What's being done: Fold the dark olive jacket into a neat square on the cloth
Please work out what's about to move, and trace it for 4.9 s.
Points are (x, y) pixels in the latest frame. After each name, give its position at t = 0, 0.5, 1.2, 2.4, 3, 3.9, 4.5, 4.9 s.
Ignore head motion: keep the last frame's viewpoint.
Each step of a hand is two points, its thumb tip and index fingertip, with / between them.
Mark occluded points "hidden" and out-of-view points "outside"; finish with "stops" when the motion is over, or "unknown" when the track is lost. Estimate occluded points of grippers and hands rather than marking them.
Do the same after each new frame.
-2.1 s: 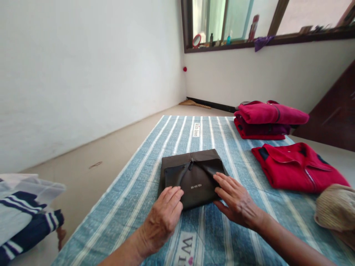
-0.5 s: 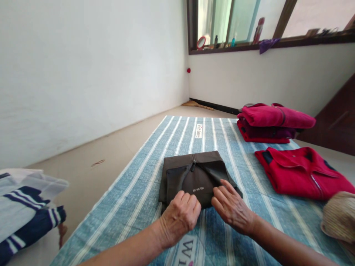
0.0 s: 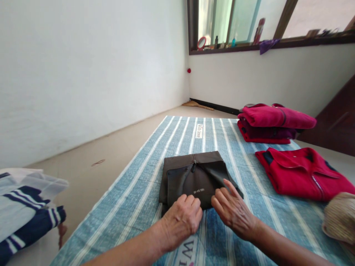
dark olive jacket: (195, 180) (195, 179) (194, 178) (193, 180) (192, 182) (191, 183) (190, 185) (191, 186)
left hand: (197, 214)/(196, 218) (195, 205)/(203, 200) (213, 196)/(216, 194) (218, 212)/(227, 200) (219, 219)/(227, 204) (221, 221)/(226, 205) stops
right hand: (216, 202)/(215, 207) (218, 203)/(215, 209) (219, 218)/(211, 209) (216, 176)/(211, 175) (206, 161)/(202, 160) (199, 155)/(199, 151) (178, 169)/(180, 172) (183, 168)/(181, 166)

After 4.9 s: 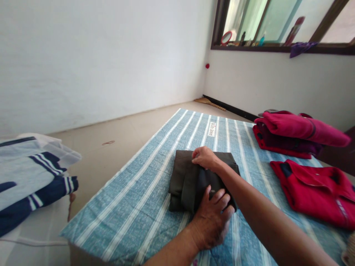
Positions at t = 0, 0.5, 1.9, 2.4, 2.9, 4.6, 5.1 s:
dark olive jacket: (201, 181) (200, 182) (209, 175) (208, 175) (209, 175) (226, 208) (226, 201)
right hand: (195, 162)/(193, 160) (197, 162)/(193, 161) (220, 199)/(218, 206) (219, 199)/(220, 202) (221, 196)/(218, 195) (221, 171)/(217, 170) (219, 170)/(215, 170)

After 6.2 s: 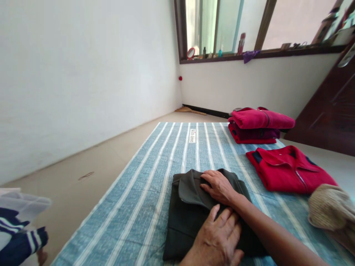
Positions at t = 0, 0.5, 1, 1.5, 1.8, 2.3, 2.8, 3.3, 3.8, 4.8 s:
dark olive jacket: (208, 208) (211, 212) (213, 212) (214, 213) (213, 216) stops
left hand: (245, 252)/(244, 225) (176, 200)/(174, 200) (190, 197)/(188, 190) (195, 203)/(191, 188) (197, 204)/(192, 189) (192, 192)/(192, 185) (186, 180)/(181, 173) (190, 181)/(198, 180) (189, 176)/(192, 179) (191, 186)/(201, 188)
right hand: (202, 185)/(200, 180) (202, 184)/(200, 179) (201, 186)/(201, 179) (200, 194)/(200, 178) (198, 202)/(196, 184) (203, 207)/(196, 186) (201, 207)/(195, 186) (202, 206)/(197, 184) (205, 205)/(201, 192) (204, 204)/(196, 201)

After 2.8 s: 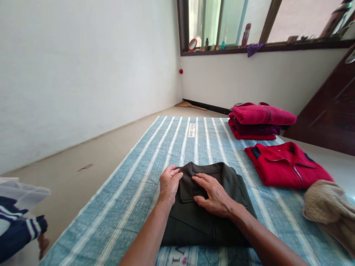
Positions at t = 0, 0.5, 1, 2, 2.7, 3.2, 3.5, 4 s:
left hand: (183, 173)/(179, 166) (187, 174)/(196, 173) (186, 169)/(189, 172) (188, 180)/(199, 182) (191, 184)/(195, 183) (190, 185)/(195, 183) (191, 185)/(196, 183) (192, 186)/(195, 186)
right hand: (198, 200)/(192, 179) (198, 199)/(194, 177) (201, 198)/(198, 185) (200, 196)/(193, 194) (200, 197)/(196, 192) (196, 191)/(199, 193) stops

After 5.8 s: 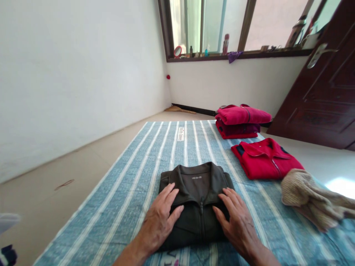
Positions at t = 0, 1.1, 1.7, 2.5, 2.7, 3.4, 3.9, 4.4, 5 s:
left hand: (179, 205)/(180, 190) (184, 203)/(187, 206) (187, 209)/(189, 209) (199, 214)/(189, 209) (198, 214)/(188, 206) (195, 195)/(196, 197) (202, 200)/(209, 194) (205, 213)/(213, 201) (187, 213)/(188, 207)
right hand: (217, 206)/(218, 197) (222, 196)/(220, 205) (218, 197)/(218, 206) (209, 207)/(213, 205) (209, 208)/(214, 200) (207, 220)/(216, 199) stops

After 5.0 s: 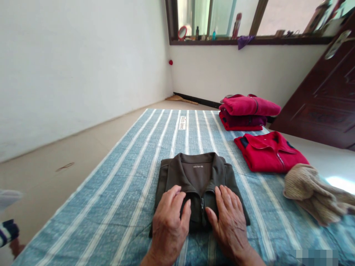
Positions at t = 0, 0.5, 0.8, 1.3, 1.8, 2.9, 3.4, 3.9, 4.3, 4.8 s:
left hand: (186, 200)/(188, 194) (185, 208)/(188, 201) (184, 209)/(188, 201) (179, 206)/(182, 196) (163, 189)/(165, 183) (164, 164)/(161, 168) (163, 166)/(160, 165) (164, 166)/(161, 165) (165, 165)/(161, 165) (167, 166)/(162, 165)
right hand: (207, 209)/(215, 190) (206, 211)/(215, 190) (206, 212)/(215, 191) (206, 209)/(215, 189) (227, 191)/(229, 179) (225, 162)/(225, 163) (223, 161)/(222, 161) stops

